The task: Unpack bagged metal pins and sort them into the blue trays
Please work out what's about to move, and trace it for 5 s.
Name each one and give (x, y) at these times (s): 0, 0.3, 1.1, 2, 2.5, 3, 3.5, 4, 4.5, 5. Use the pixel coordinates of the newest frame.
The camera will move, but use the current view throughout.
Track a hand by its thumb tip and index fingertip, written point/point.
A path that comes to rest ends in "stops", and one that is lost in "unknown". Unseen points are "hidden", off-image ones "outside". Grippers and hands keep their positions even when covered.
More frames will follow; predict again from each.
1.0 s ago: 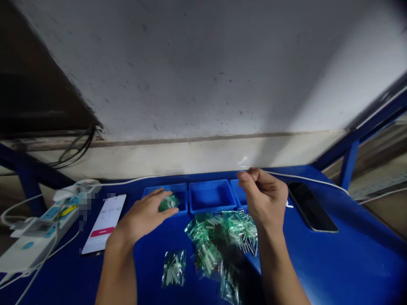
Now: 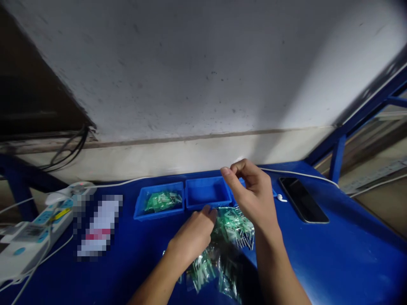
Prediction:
clear bag of green and white pins: (198, 229) (199, 230) (183, 196) (180, 192) (177, 184) (166, 196) (152, 225) stops
left hand: (203, 227)/(217, 221) (192, 215)/(201, 220) (132, 185)/(167, 194) (161, 202)/(170, 190) (166, 192)/(176, 181) (103, 186)/(109, 169) (202, 236)/(206, 219) (224, 239)/(223, 231) (214, 238)/(216, 231) (214, 228)/(214, 237)
right hand: (223, 169)/(231, 181) (224, 172)/(226, 179) (197, 204)/(195, 206) (194, 199)/(195, 194) (194, 189)/(189, 189) (181, 202)/(176, 186) (210, 202)/(205, 177) (223, 199)/(218, 195) (223, 242)/(219, 232) (223, 216)/(218, 217)

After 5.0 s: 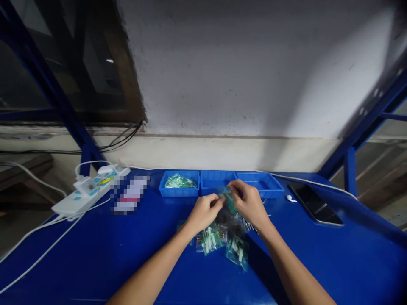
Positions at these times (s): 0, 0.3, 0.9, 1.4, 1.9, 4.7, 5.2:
clear bag of green and white pins: (228, 199) (218, 185) (213, 190) (221, 196) (200, 182) (185, 180) (185, 180)
left hand: (225, 198)/(223, 209) (217, 190)/(216, 193) (206, 181)/(208, 188) (216, 197)/(221, 197) (196, 181)/(196, 184) unknown
right hand: (232, 188)/(228, 191) (228, 185)/(228, 184) (219, 191)/(218, 191) (223, 185)/(219, 193) (213, 200)/(208, 185) (217, 194)/(214, 196) (216, 195)/(213, 197)

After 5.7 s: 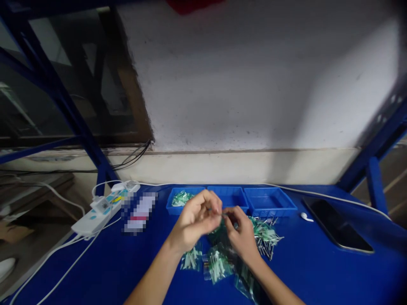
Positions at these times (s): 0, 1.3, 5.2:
clear bag of green and white pins: (220, 229) (212, 212) (186, 201)

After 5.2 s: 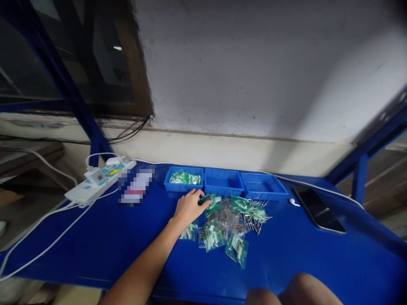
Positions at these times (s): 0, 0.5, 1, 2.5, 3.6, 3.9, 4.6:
clear bag of green and white pins: (212, 202) (213, 202) (212, 206) (212, 188) (184, 175) stops
left hand: (210, 200)/(204, 197) (210, 199)/(204, 198) (208, 200)/(204, 197) (201, 184)/(203, 188) (189, 176)/(189, 180) (185, 179)/(186, 177) (190, 201)/(190, 195)

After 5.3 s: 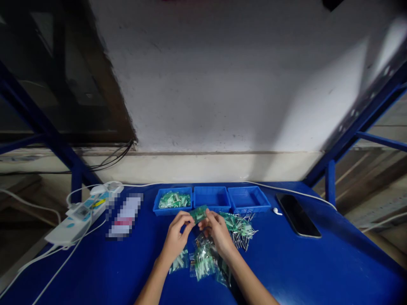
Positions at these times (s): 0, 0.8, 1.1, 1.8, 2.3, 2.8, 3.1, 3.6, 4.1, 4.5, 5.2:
clear bag of green pins: (199, 214) (194, 215) (199, 218) (192, 216) (175, 201) stops
clear bag of green and white pins: (181, 260) (181, 260) (181, 260) (181, 260) (181, 260) (186, 233) (194, 224) (183, 225) (188, 227) (181, 229) (181, 235)
left hand: (192, 222)/(194, 225) (189, 220)/(191, 220) (195, 226)/(199, 223) (186, 215)/(190, 222) (171, 219)/(168, 211) (183, 234)/(179, 237) (190, 238)/(194, 236) (179, 231)/(178, 230) (183, 238)/(186, 233) (177, 236)/(177, 232) (175, 235)/(176, 234)
right hand: (207, 209)/(204, 220) (202, 221)/(197, 216) (203, 214)/(201, 218) (202, 228)/(193, 227) (210, 214)/(205, 214) (201, 219)/(194, 221) (198, 221)/(200, 209) (194, 236)/(187, 231) (195, 228)/(189, 225) (193, 238)/(182, 232) (194, 241)/(178, 237)

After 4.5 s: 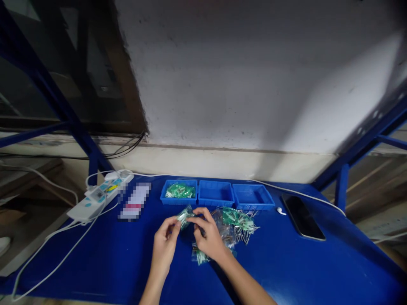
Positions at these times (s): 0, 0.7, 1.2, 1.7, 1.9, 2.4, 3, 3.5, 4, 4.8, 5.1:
clear bag of green and white pins: (185, 216) (185, 222) (192, 225) (186, 214) (178, 193) (180, 190) (180, 190) (180, 190) (180, 190) hidden hidden
clear bag of green and white pins: (202, 255) (202, 255) (202, 255) (202, 255) (202, 255) (212, 252) (212, 245) (212, 247) hidden hidden hidden
clear bag of green pins: (231, 216) (231, 216) (231, 216) (231, 216) (232, 216) (234, 217) (228, 215) (227, 219) (222, 223) (222, 199) (220, 202)
clear bags of copper pins: (225, 230) (225, 230) (225, 230) (225, 230) (224, 230) (223, 229) (225, 235) (223, 240) (211, 250) (205, 247) (205, 247)
left hand: (181, 222)/(181, 219) (179, 221)/(180, 221) (195, 235)/(200, 238) (182, 218)/(182, 215) (173, 195)/(174, 192) (215, 251)/(212, 229) (222, 217)/(223, 208) (221, 222)/(223, 212) (213, 215)/(218, 213) (180, 189)/(182, 187) (176, 194)/(182, 196)
right hand: (196, 226)/(186, 219) (197, 229)/(182, 223) (194, 220)/(192, 219) (191, 230)/(179, 226) (209, 216)/(204, 213) (242, 221)/(244, 211) (231, 217)/(235, 205) (226, 226)/(231, 212) (220, 229)/(223, 214) (227, 203)/(231, 193) (224, 204)/(227, 197)

